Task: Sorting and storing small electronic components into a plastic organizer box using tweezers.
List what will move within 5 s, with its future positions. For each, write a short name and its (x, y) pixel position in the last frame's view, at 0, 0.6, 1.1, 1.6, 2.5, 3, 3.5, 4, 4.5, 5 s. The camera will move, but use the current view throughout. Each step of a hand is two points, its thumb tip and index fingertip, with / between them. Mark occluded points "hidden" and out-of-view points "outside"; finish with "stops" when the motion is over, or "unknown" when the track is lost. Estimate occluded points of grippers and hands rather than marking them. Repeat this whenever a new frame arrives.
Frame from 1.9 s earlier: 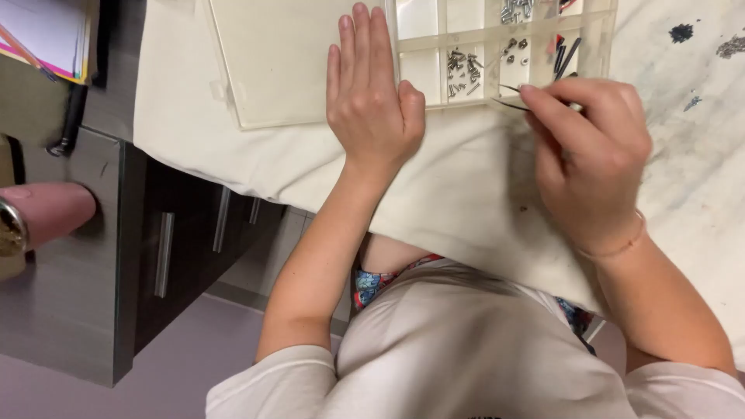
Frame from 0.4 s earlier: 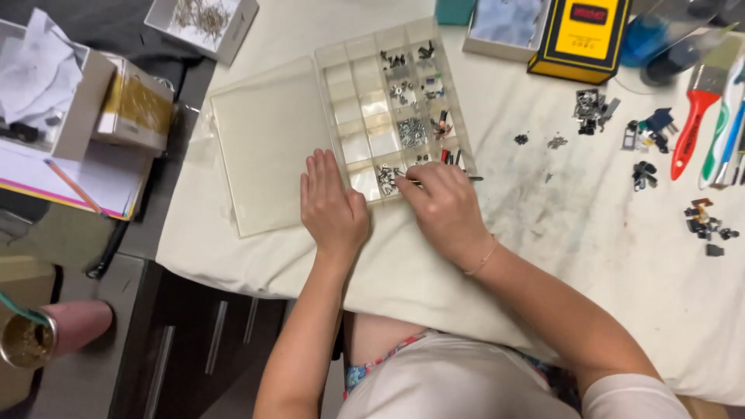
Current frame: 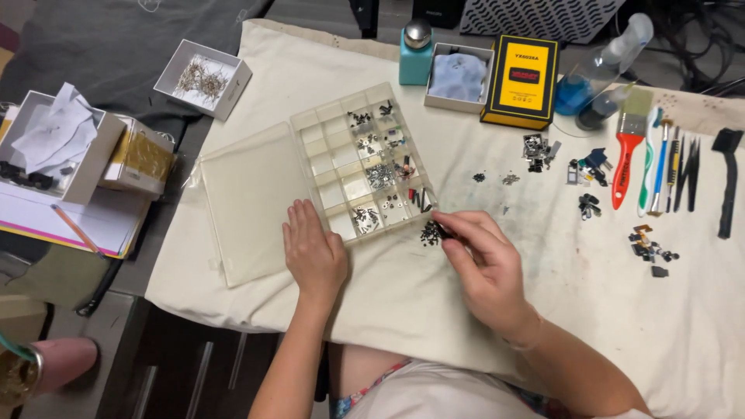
clear plastic organizer box: (332, 172) (330, 186) (331, 198) (328, 203) stops
black curved tweezers: (448, 230) hidden hidden (460, 224) (450, 211) (438, 188) (459, 219) (460, 220) (460, 222) (380, 186)
small black screw: hidden hidden hidden hidden (438, 218) (358, 194) stops
small black screw: hidden hidden hidden hidden hidden hidden hidden hidden (442, 226) (367, 197)
left hand: (328, 236)/(308, 204) (374, 250)/(311, 221) (385, 246)/(316, 224) (494, 322)/(487, 306) (521, 319)/(520, 290) (520, 312)/(517, 282) (518, 307)/(510, 273) (516, 311)/(511, 266) (516, 307)/(510, 272) (523, 299)/(524, 257)

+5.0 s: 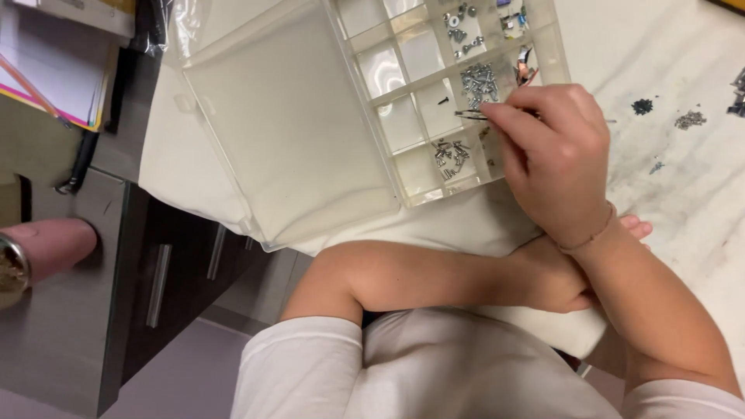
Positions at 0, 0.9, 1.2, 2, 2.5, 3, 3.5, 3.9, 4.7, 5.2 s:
black curved tweezers: (501, 115) (510, 222) (498, 213) (689, 207) (589, 205) (585, 211) (590, 207) (487, 123) (585, 184) (587, 185)
small black screw: (458, 113) (429, 107) (429, 107) (429, 107) (429, 107) (429, 107) (429, 107) (429, 107) hidden hidden
left hand: (617, 288)/(648, 244) (507, 238)/(513, 211) (490, 225)/(493, 203) (610, 292)/(622, 250) (578, 321)/(604, 255) (577, 314)/(603, 251) (576, 314)/(601, 253) (575, 317)/(582, 274) (576, 315)/(612, 257) (577, 316)/(614, 259)
right hand: (508, 113)/(492, 111) (578, 206)/(602, 187) (587, 192)/(590, 184) (684, 208)/(676, 184) (584, 205)/(579, 187) (585, 208)/(581, 195) (585, 201)/(584, 189) (504, 121)/(484, 116) (586, 180)/(577, 172) (586, 179)/(578, 173)

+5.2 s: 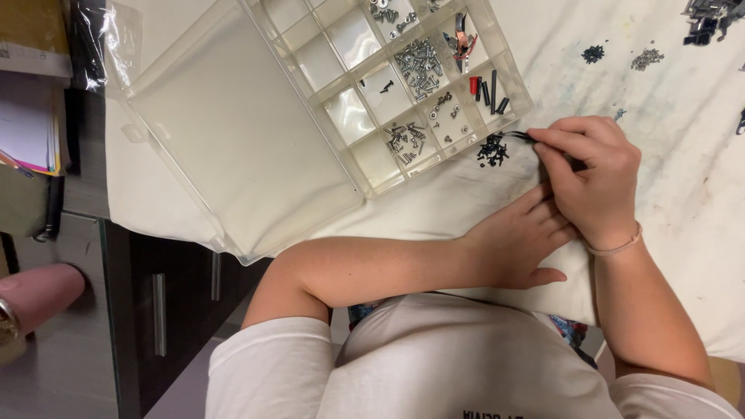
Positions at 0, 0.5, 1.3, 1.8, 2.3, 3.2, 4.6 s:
black curved tweezers: (545, 144) (455, 100) (544, 147) (556, 145) (422, 94) (536, 143) (428, 77)
left hand: (562, 279)/(590, 215) (566, 280)/(571, 223) (566, 278)/(590, 213) (566, 280)/(591, 216) (569, 280)/(586, 217) (564, 278)/(584, 216) (569, 283)/(581, 225)
right hand: (543, 138)/(533, 133) (465, 96)/(446, 98) (544, 139)/(535, 136) (551, 140)/(545, 133) (439, 95)/(411, 94) (535, 137)/(525, 134) (445, 74)/(421, 69)

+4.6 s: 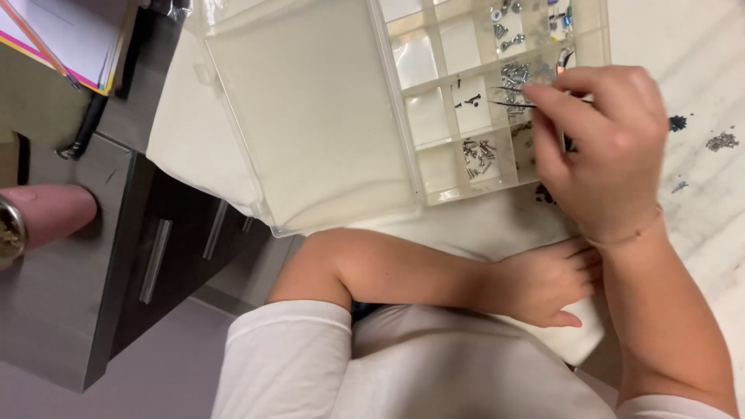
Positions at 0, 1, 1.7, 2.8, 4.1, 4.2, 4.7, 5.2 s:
black curved tweezers: (536, 100) (595, 199) (511, 100) (598, 221) (607, 200) (603, 201) (596, 197) (610, 201)
left hand: (581, 329)/(606, 277) (578, 323)/(620, 270) (579, 328)/(592, 279) (577, 322)/(602, 270) (580, 322)/(619, 284) (579, 322)/(618, 283) (580, 321)/(604, 288) (579, 322)/(611, 286)
right hand: (553, 103)/(533, 90) (606, 198)/(593, 196) (523, 99)/(510, 94) (595, 216)/(591, 201) (613, 200)/(603, 191) (606, 196)/(595, 193) (602, 195)/(586, 190) (614, 197)/(605, 190)

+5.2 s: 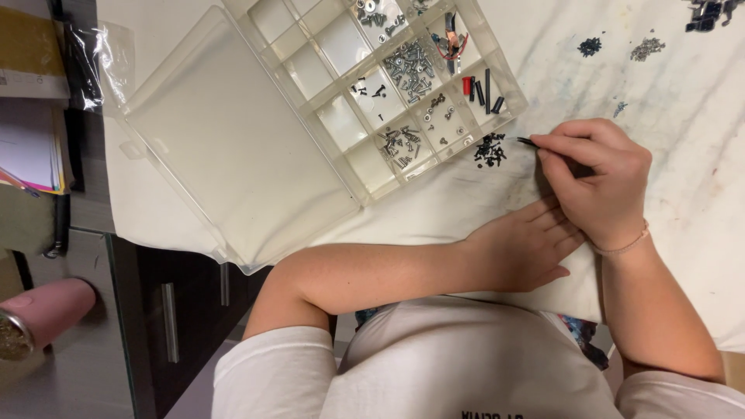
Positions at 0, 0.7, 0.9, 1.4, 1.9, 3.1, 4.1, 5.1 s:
black curved tweezers: (547, 148) (539, 142) (539, 144) (485, 115) (572, 97) (533, 143) (438, 97) (545, 141)
left hand: (569, 275)/(589, 229) (569, 273)/(592, 225) (569, 273)/(592, 225) (564, 275)/(569, 243) (571, 281)/(602, 225) (566, 279)/(587, 231) (565, 282)/(558, 263) (568, 281)/(583, 235)
right hand: (550, 142)/(538, 139) (548, 136)/(531, 137) (549, 136)/(532, 140) (487, 109)/(474, 109) (570, 101)/(561, 78) (543, 139)/(520, 137) (416, 101)/(402, 91) (554, 139)/(532, 137)

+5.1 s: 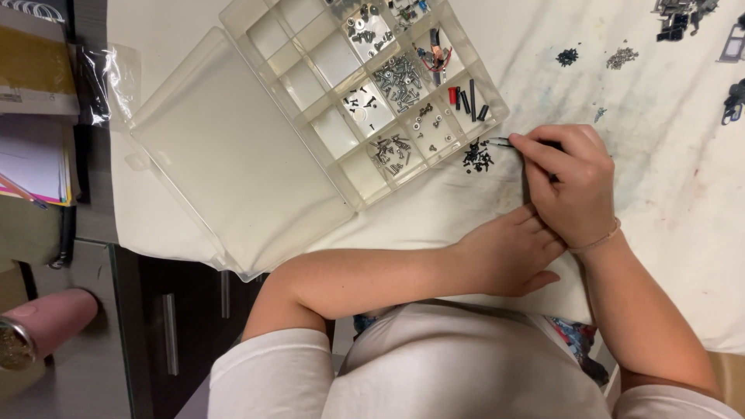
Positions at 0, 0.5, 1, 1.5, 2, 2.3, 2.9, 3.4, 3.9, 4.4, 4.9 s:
black curved tweezers: (524, 144) (542, 140) (428, 93) (527, 149) (522, 144) (518, 146) (483, 96) (523, 155) (521, 158) (528, 161) (398, 106)
left hand: (556, 281)/(569, 236) (558, 282)/(584, 227) (560, 282)/(565, 245) (557, 280)/(576, 233) (558, 281)/(578, 233) (560, 280)/(581, 228) (562, 283)/(572, 239) (558, 281)/(575, 236) (556, 280)/(565, 240) (557, 281)/(573, 236) (558, 286)/(563, 257)
right hand: (533, 143)/(512, 141) (540, 137)/(531, 128) (444, 92)/(422, 85) (532, 146)/(513, 145) (531, 139)/(511, 141) (526, 141)/(515, 135) (491, 93)/(467, 86) (532, 155)/(515, 145) (527, 157)/(510, 147) (529, 161)/(514, 150) (416, 104)/(388, 103)

